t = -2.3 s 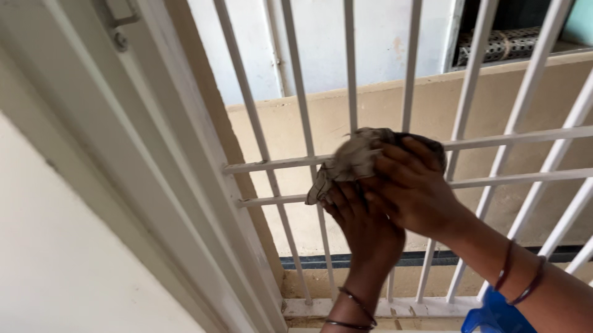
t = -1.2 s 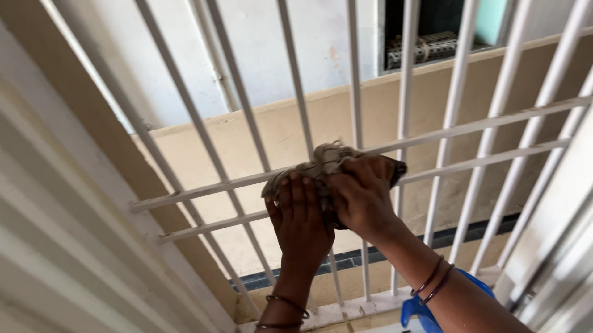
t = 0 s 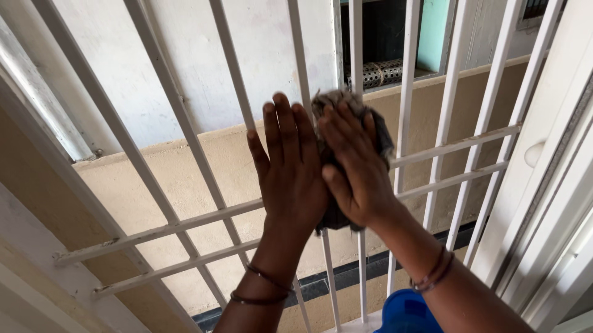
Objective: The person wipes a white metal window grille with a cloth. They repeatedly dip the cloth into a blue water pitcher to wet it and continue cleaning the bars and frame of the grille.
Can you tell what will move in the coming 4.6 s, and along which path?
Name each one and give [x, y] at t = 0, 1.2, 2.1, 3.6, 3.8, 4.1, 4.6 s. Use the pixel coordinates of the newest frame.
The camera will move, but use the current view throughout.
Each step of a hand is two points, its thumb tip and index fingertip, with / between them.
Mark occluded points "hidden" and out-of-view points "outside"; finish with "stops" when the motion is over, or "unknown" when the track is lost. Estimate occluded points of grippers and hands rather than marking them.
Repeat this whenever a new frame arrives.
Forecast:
beige and dark checked cloth: [347, 153] [303, 52] outside outside outside [358, 154] [407, 137]
left hand: [324, 147]/[296, 110] [309, 92]/[277, 36] outside outside outside [364, 186]/[359, 152] [415, 170]/[413, 129]
right hand: [331, 169]/[325, 123] [298, 88]/[301, 51] outside outside outside [370, 180]/[370, 142] [435, 165]/[434, 124]

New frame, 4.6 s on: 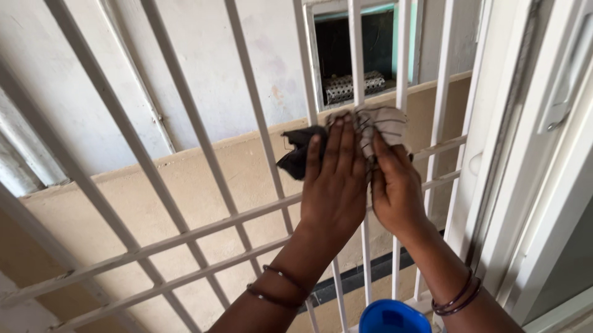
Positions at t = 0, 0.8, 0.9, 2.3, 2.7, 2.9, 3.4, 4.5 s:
beige and dark checked cloth: [352, 141] outside outside [421, 148] [425, 9] outside outside [424, 207]
right hand: [380, 164]/[374, 128] outside outside [442, 180]/[436, 141] [461, 36]/[444, 3] outside outside [435, 243]/[442, 207]

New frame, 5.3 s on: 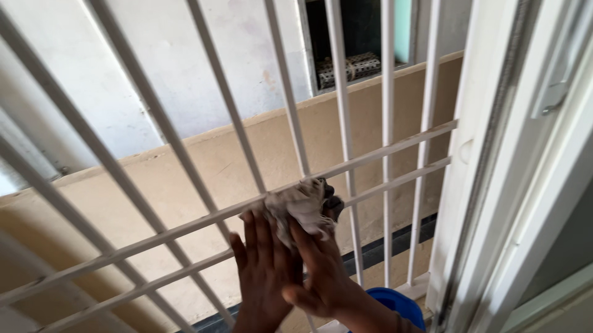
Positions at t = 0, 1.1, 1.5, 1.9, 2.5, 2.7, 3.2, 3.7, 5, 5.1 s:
beige and dark checked cloth: [295, 207] [252, 265] [220, 238] [243, 279] [240, 273] [245, 286] outside [228, 299] outside outside
left hand: [304, 257]/[282, 223] [234, 294]/[206, 275] [218, 270]/[207, 255] [236, 316]/[234, 295] [238, 292]/[226, 272] [244, 305]/[231, 286] outside outside/[203, 319] outside outside
right hand: [295, 284]/[303, 217] [252, 293]/[247, 260] [221, 250]/[211, 239] [251, 296]/[245, 281] [238, 280]/[240, 278] [246, 291]/[249, 290] outside [249, 308]/[250, 302] outside outside

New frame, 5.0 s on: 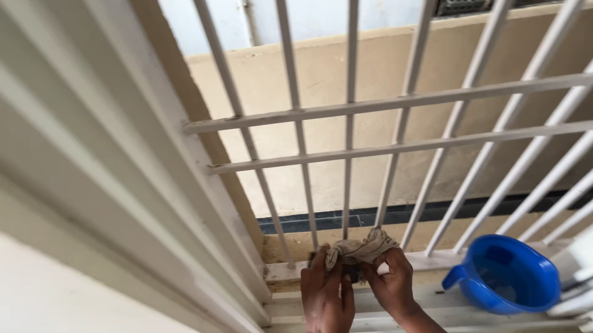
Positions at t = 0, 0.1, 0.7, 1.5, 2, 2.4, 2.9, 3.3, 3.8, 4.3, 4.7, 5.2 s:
beige and dark checked cloth: [354, 253] [336, 246] [273, 196] [275, 193] [288, 213] [289, 220] [292, 219] [298, 253] [324, 259] [365, 257] [391, 257] [292, 263]
left hand: [342, 276]/[338, 254] [332, 269]/[323, 245] [282, 207]/[268, 202] [266, 207]/[250, 189] [272, 222]/[265, 203] [274, 223]/[237, 209] [278, 220]/[259, 205] [290, 250]/[280, 243] [314, 271]/[304, 260] [363, 275]/[357, 271] [391, 272]/[387, 273] [302, 283]/[290, 264]
right hand: [363, 259]/[376, 259] [354, 252]/[365, 249] [293, 210]/[288, 194] [283, 227]/[296, 189] [305, 229]/[301, 212] [311, 223]/[317, 207] [302, 227]/[312, 201] [312, 256]/[312, 241] [350, 271]/[351, 261] [377, 274]/[369, 263] [399, 271]/[401, 260] [305, 298]/[301, 284]

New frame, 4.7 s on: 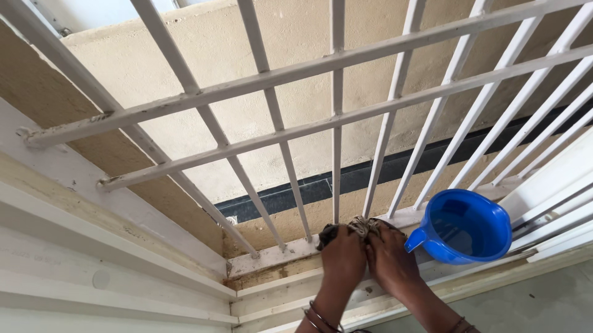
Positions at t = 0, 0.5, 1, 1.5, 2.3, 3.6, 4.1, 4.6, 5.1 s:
beige and dark checked cloth: [359, 231] [255, 254] [274, 262] [323, 248] [390, 275] [460, 278] [476, 251] [474, 246] [473, 260]
left hand: [361, 248]/[357, 248] [269, 273]/[253, 255] [290, 284]/[279, 262] [338, 288]/[328, 252] [380, 290]/[362, 258] [469, 323]/[447, 267] [465, 267]/[437, 220] [502, 276]/[451, 213] [476, 275]/[445, 229]
right hand: [368, 246]/[370, 233] [273, 289]/[267, 275] [297, 267]/[302, 268] [334, 278]/[340, 262] [400, 286]/[415, 258] [427, 233]/[426, 233] [464, 225]/[466, 205] [438, 195]/[435, 205] [424, 197]/[433, 215]

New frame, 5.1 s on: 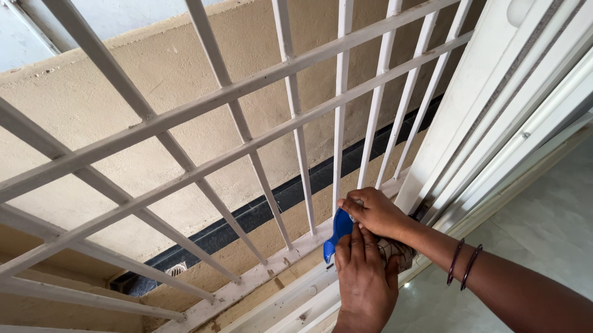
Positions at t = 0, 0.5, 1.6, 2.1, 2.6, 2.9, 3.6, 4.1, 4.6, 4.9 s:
beige and dark checked cloth: [389, 248] [377, 231] [387, 239] [375, 223] [377, 243] [361, 242] [290, 140] [376, 90] [401, 67] [403, 55]
left hand: [393, 261]/[361, 227] [386, 261]/[357, 224] [388, 247]/[354, 210] [387, 251]/[337, 208] [367, 267]/[347, 227] [335, 244]/[319, 237] [283, 144]/[277, 131] [374, 120]/[375, 93] [389, 85]/[400, 39] [393, 70]/[396, 13]
right hand: [339, 202]/[352, 216] [353, 206]/[344, 184] [330, 195]/[340, 213] [360, 199]/[351, 184] [370, 246]/[355, 203] [377, 216]/[358, 183] [306, 133]/[298, 107] [379, 95]/[396, 72] [398, 70]/[418, 41] [401, 74]/[416, 45]

